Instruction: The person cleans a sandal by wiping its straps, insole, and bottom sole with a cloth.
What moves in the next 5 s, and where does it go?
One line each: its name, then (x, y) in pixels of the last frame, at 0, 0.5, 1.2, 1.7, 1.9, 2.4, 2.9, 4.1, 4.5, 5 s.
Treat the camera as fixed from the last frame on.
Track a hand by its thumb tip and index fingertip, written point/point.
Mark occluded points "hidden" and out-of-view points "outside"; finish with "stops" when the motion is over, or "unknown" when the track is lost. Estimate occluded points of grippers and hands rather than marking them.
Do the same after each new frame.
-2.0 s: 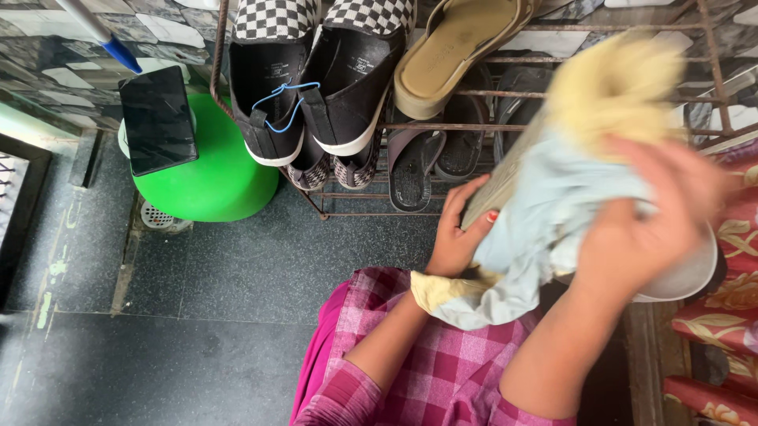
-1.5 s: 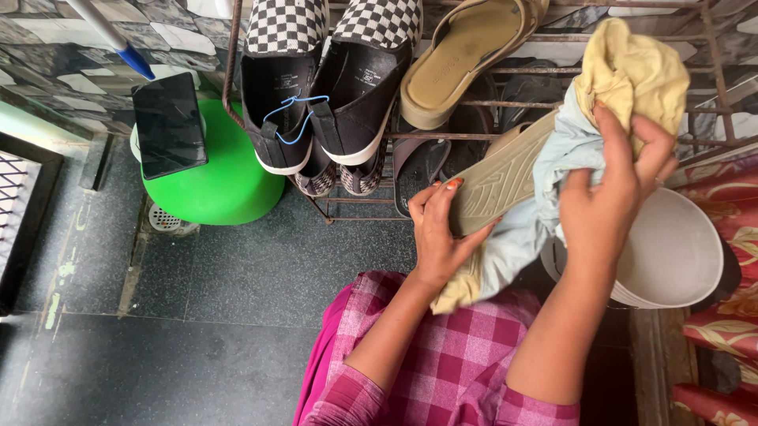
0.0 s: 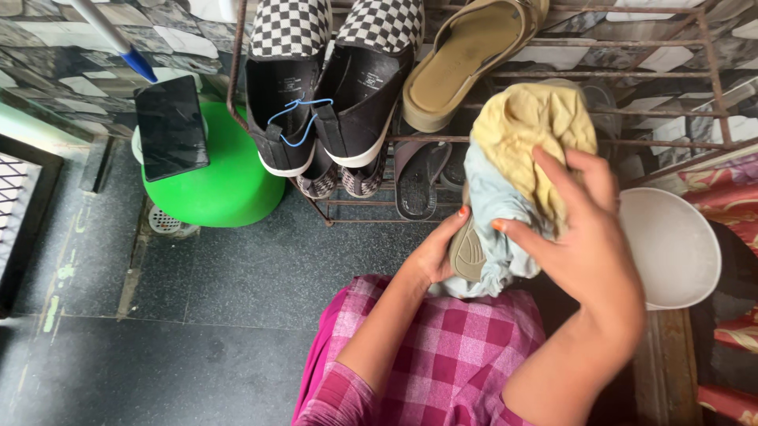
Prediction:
beige sandal: (476, 231) (503, 173) (503, 175) (503, 176) (506, 174) (500, 175) (510, 179) stops
yellow and light blue cloth: (521, 172) (554, 205) (547, 211) (530, 181) (530, 183) (533, 179) (535, 199) (531, 206) (529, 197) (526, 197)
left hand: (463, 208)/(491, 212) (455, 212)/(485, 215) (456, 211)/(485, 212) (465, 220)/(487, 216) (468, 210)/(486, 221) (454, 205)/(479, 216) (465, 213)/(478, 226) stops
right hand: (518, 225)/(543, 156) (613, 197)/(638, 196) (566, 200)/(584, 167) (536, 150)/(569, 133) (552, 149)/(567, 128) (565, 141)/(571, 115) (546, 155)/(568, 127) (558, 165)/(566, 152) (549, 146)/(558, 132) (555, 139)/(563, 136)

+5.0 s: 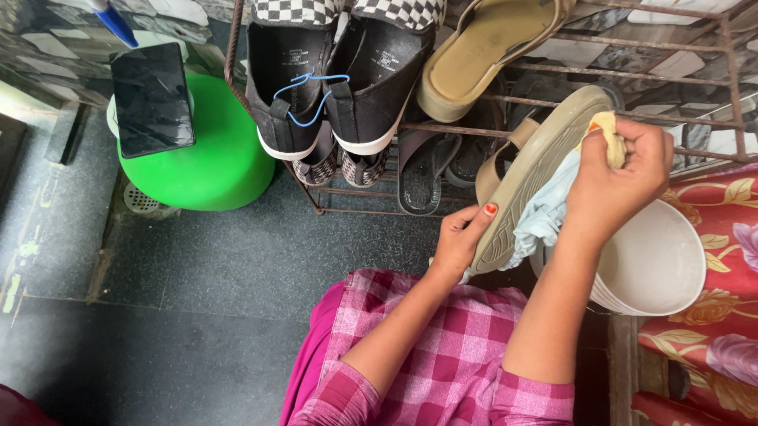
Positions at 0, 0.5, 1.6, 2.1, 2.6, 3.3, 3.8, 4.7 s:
right hand: (597, 135)/(608, 132) (599, 143)/(609, 130) (603, 126)/(612, 120) (578, 143)/(585, 134) (596, 133)/(605, 128) (603, 132)/(611, 125) (581, 150)/(588, 137) (590, 139)/(595, 131)

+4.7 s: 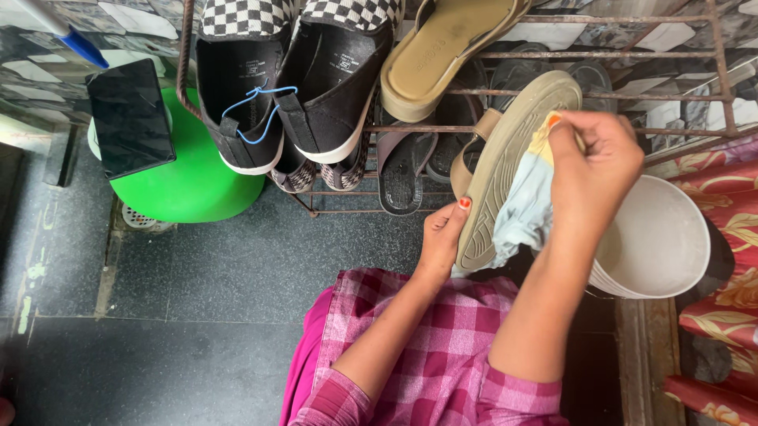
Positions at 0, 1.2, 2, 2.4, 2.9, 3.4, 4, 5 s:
yellow and light blue cloth: (529, 195) (551, 180) (551, 189) (544, 195) (538, 201) (534, 201) (534, 202) (535, 193)
right hand: (556, 124)/(560, 116) (626, 110)/(631, 110) (600, 127)/(616, 114) (574, 137)/(580, 121) (567, 144)/(570, 131) (561, 148)/(562, 134) (560, 147)/(559, 134) (569, 131)/(570, 118)

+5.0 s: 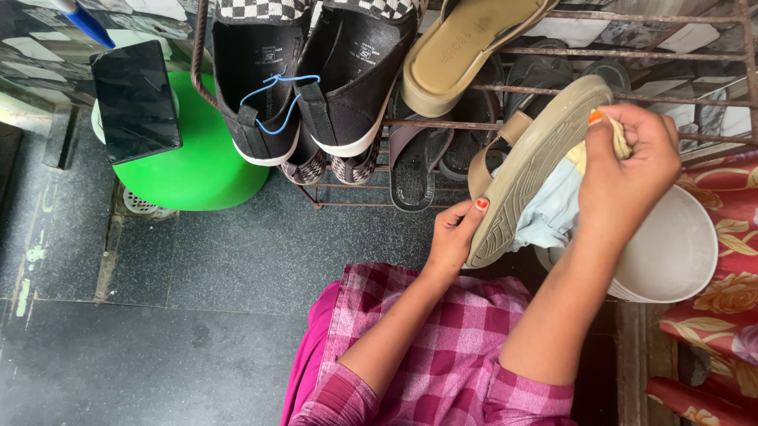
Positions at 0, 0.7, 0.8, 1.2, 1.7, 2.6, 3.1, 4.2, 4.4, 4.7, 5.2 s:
beige sandal: (531, 166) (531, 166) (531, 167) (535, 169) (534, 170) (533, 168) (526, 170) (509, 163) stops
yellow and light blue cloth: (559, 195) (561, 196) (560, 197) (572, 190) (568, 193) (568, 190) (558, 189) (547, 175) (540, 160) (565, 131) (539, 172)
left hand: (482, 204)/(492, 219) (481, 203)/(494, 216) (481, 202)/(493, 215) (480, 202)/(492, 215) (480, 202)/(490, 218) (483, 206)/(491, 219) (477, 203)/(489, 216) (462, 199)/(490, 202) (455, 196)/(485, 196) (461, 194)/(488, 192) (456, 191)/(486, 195)
right hand: (600, 132)/(603, 119) (589, 131)/(595, 122) (588, 132)/(594, 122) (617, 122)/(632, 113) (605, 121)/(633, 113) (600, 116)/(638, 117) (592, 116)/(628, 124) (555, 133)/(569, 102) (549, 116)/(561, 94) (553, 108)/(561, 91) (533, 125)/(543, 112)

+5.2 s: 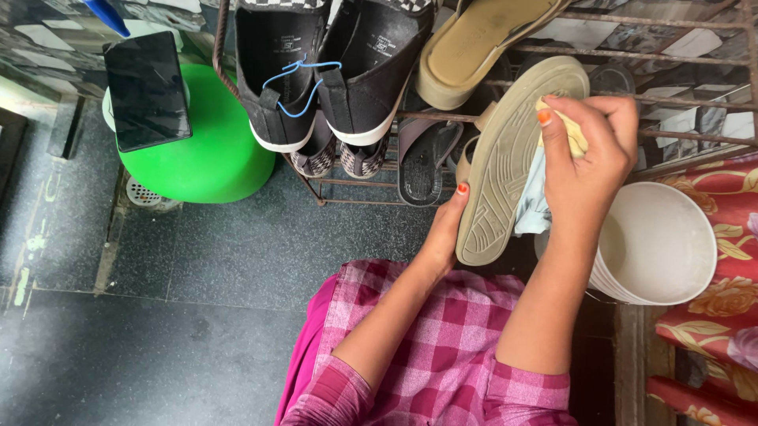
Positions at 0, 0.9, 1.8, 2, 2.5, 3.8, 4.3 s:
yellow and light blue cloth: (545, 166) (562, 152) (559, 146) (566, 139) (567, 136) (561, 139) (568, 144)
right hand: (540, 120)/(550, 107) (542, 137)/(549, 131) (550, 127)/(551, 120) (559, 120)/(559, 113) (556, 115)/(562, 113) (550, 125)/(558, 116) (558, 128)/(565, 118)

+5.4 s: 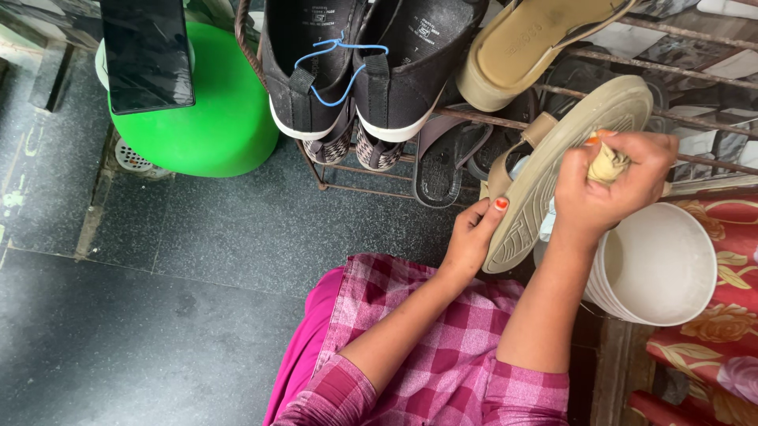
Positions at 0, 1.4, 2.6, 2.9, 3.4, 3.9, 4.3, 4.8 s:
beige sandal: (550, 169) (543, 168) (538, 167) (540, 166) (542, 170) (537, 168) stops
yellow and light blue cloth: (604, 163) (602, 151) (596, 156) (610, 147) (604, 155) stops
right hand: (597, 145)/(616, 142) (585, 147)/(684, 117) (582, 139)/(654, 111) (593, 137)/(668, 98) (591, 136)/(644, 120) (581, 135)/(632, 119) (585, 134)/(621, 108) (593, 134)/(641, 124)

